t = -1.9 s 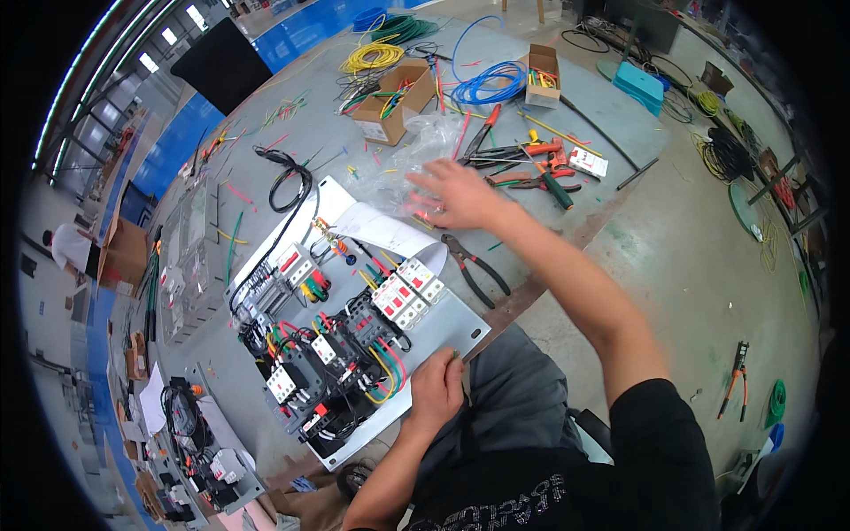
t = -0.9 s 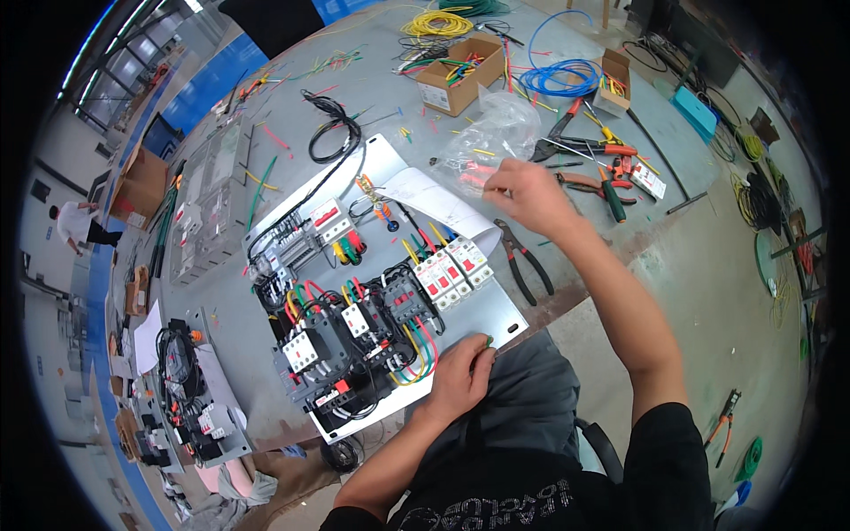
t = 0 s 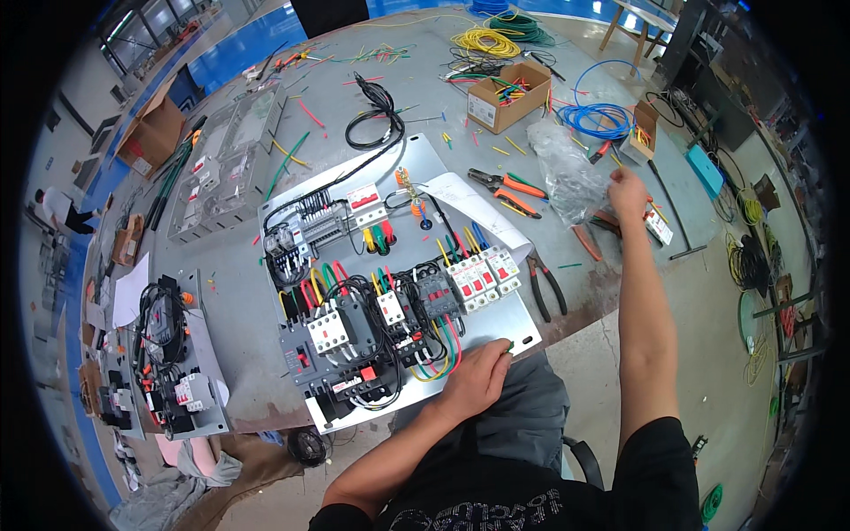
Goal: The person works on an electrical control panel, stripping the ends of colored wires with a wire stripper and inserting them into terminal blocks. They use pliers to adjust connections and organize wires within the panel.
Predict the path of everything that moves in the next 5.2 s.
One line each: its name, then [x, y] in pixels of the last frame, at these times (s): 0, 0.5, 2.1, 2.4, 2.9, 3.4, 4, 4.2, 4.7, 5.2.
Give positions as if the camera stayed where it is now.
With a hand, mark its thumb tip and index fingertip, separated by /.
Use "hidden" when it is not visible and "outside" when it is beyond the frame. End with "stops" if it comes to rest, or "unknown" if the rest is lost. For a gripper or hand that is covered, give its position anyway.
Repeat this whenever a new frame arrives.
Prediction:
clear plastic bag: [568, 173] [554, 262] stops
short yellow wire: hidden hidden hidden [484, 412] [500, 412] [516, 411] stops
short green wire: hidden hidden hidden [505, 333] [474, 394] [497, 401] [513, 405] [514, 400] [517, 407] [516, 413]
left hand: [508, 360]/[506, 346] [508, 359]/[507, 344] [527, 309]/[529, 310] [504, 337]/[508, 336] [469, 394]/[480, 390] [490, 398]/[497, 398] [511, 400]/[516, 403] [513, 403]/[519, 403] [516, 408]/[522, 407] [517, 409]/[525, 406]
right hand: [617, 178]/[614, 172] [513, 208]/[507, 195] [540, 284]/[536, 278] [546, 288]/[540, 280] [466, 403]/[467, 401] [518, 410]/[515, 396] [517, 399]/[513, 387] [518, 396]/[515, 381] [508, 433]/[517, 385] [511, 438]/[516, 386]

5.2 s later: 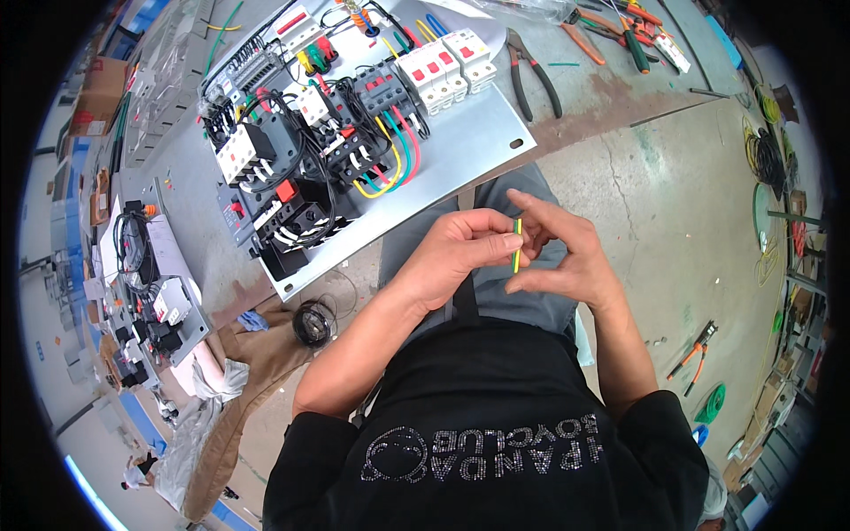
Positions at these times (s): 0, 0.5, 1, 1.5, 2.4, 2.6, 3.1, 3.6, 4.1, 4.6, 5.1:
cutting pliers with dark and red handles: [530, 70] [530, 70] [530, 70] [530, 70] [587, 211] [588, 203] [591, 198] [613, 129] [639, 114] [563, 200] [553, 73]
short yellow wire: [518, 246] [516, 244] [517, 239] [504, 220] [536, 199] [546, 190] [549, 185] [564, 117] [552, 100] [539, 183] [506, 186]
short green wire: [514, 244] [513, 244] [513, 239] [500, 218] [535, 198] [545, 189] [547, 184] [561, 115] [549, 91] [537, 182] [505, 186]
left hand: [515, 237]/[525, 236] [512, 234]/[523, 235] [516, 238]/[520, 239] [504, 216]/[509, 217] [535, 208]/[537, 200] [545, 201]/[547, 195] [548, 196]/[551, 188] [564, 125]/[563, 123] [559, 96]/[555, 100] [534, 194]/[535, 191] [504, 198]/[515, 189]
right hand: [509, 281]/[509, 204] [517, 269]/[510, 209] [515, 267]/[519, 194] [531, 95]/[564, 75] [578, 226]/[574, 195] [591, 220]/[592, 163] [596, 216]/[599, 161] [605, 142]/[623, 125] [615, 111]/[609, 122] [545, 210]/[536, 187] [549, 97]/[560, 88]

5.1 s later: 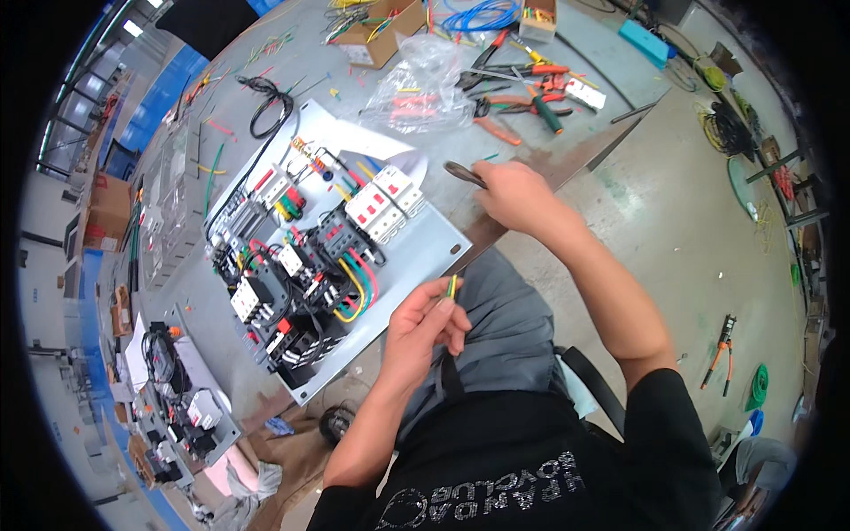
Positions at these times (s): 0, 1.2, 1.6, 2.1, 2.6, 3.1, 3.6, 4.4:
orange-handled wire stripper: [491, 115] [545, 191] [482, 303] [466, 321] stops
short yellow wire: [452, 288] [448, 295] [451, 313] [445, 326] stops
short green wire: [448, 289] [441, 295] [438, 313] [432, 323] [429, 328] [423, 324] stops
left hand: [448, 300]/[458, 288] [441, 304]/[446, 300] [440, 321]/[450, 308] [435, 331]/[442, 319] [428, 337]/[437, 330] stops
right hand: [476, 196]/[485, 183] [536, 191]/[517, 175] [472, 320]/[457, 269] [470, 331]/[445, 295] [471, 336]/[443, 294] [469, 338]/[441, 299] [467, 336]/[443, 299] [471, 336]/[446, 304]

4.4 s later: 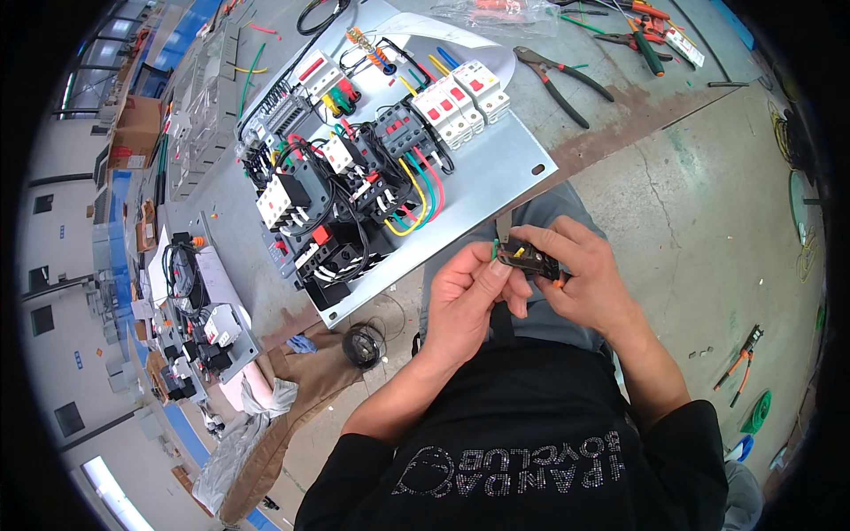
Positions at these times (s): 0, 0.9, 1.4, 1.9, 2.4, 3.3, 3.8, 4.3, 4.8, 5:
orange-handled wire stripper: [533, 260] [528, 264] [519, 259] [523, 263] [525, 264] [563, 236] [561, 250] [544, 271] stops
short yellow wire: [517, 255] [510, 259] [506, 254] [509, 256] [511, 257] [514, 270] [506, 265] [498, 268] [499, 262] [501, 260]
short green wire: [495, 250] [489, 253] [482, 252] [484, 255] [486, 254] [499, 258] [489, 255] [478, 250] [471, 252] [470, 253]
left hand: [496, 260]/[512, 262] [491, 262]/[507, 266] [491, 260]/[503, 259] [494, 264]/[505, 262] [493, 263]/[505, 268] [499, 266]/[516, 275] [493, 261]/[513, 264] [485, 255]/[502, 256] [481, 255]/[494, 251] [482, 256]/[493, 251]
right hand: [540, 275]/[522, 232] [538, 281]/[520, 232] [535, 280]/[520, 229] [533, 281]/[519, 237] [533, 282]/[518, 238] [538, 265]/[526, 238] [534, 270]/[529, 236] [513, 298]/[521, 249] [508, 285]/[520, 261] [513, 276]/[517, 261]

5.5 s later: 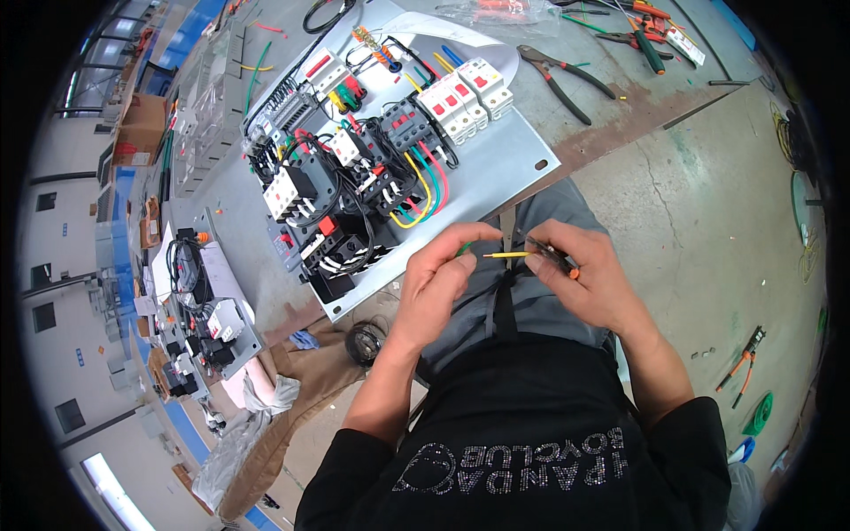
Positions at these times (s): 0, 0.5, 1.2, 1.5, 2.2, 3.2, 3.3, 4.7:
orange-handled wire stripper: [558, 258] [538, 255] [533, 261] [532, 261] [531, 260] [534, 263] stops
left hand: [478, 251]/[492, 237] [496, 265]/[504, 273] [501, 271]/[504, 255] [503, 270]/[506, 252] [499, 270]/[510, 259] [503, 274]/[514, 266] [502, 274]/[513, 267] [491, 249]/[506, 256]
right hand: [534, 264]/[537, 249] [534, 267]/[524, 229] [537, 278]/[525, 231] [543, 274]/[525, 232] [545, 274]/[524, 228] [541, 276]/[521, 228] [545, 274]/[520, 229] [514, 281]/[508, 238]

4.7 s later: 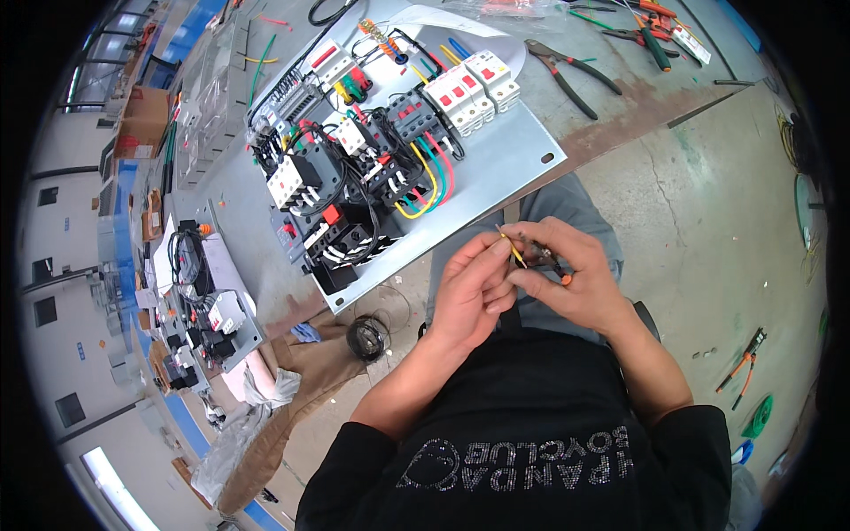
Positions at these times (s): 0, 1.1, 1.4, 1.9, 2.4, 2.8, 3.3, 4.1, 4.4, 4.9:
orange-handled wire stripper: [545, 259] [539, 253] [540, 253] [538, 252] [540, 249] [604, 206] [562, 235] [571, 239] [553, 242] [553, 263]
short yellow wire: [513, 248] [516, 242] [518, 243] [520, 245] [521, 249] [512, 241] [484, 220] [478, 234] [478, 253] [477, 277]
short green wire: hidden [470, 268] [471, 268] [473, 270] [486, 274] [489, 269] [493, 264] [539, 239] [520, 245] [520, 266]
left hand: [496, 242]/[511, 249] [498, 250]/[502, 249] [500, 250]/[503, 249] [502, 253]/[506, 253] [516, 262]/[520, 267] [494, 248]/[511, 268] [476, 227]/[496, 239] [464, 240]/[469, 253] [466, 241]/[472, 247] [512, 264]/[514, 277]
right hand: [519, 274]/[514, 231] [539, 266]/[529, 210] [539, 266]/[530, 211] [539, 267]/[529, 218] [545, 251]/[536, 216] [580, 214]/[567, 204] [527, 248]/[533, 220] [545, 259]/[553, 255] [529, 264]/[533, 262] [534, 273]/[538, 259]

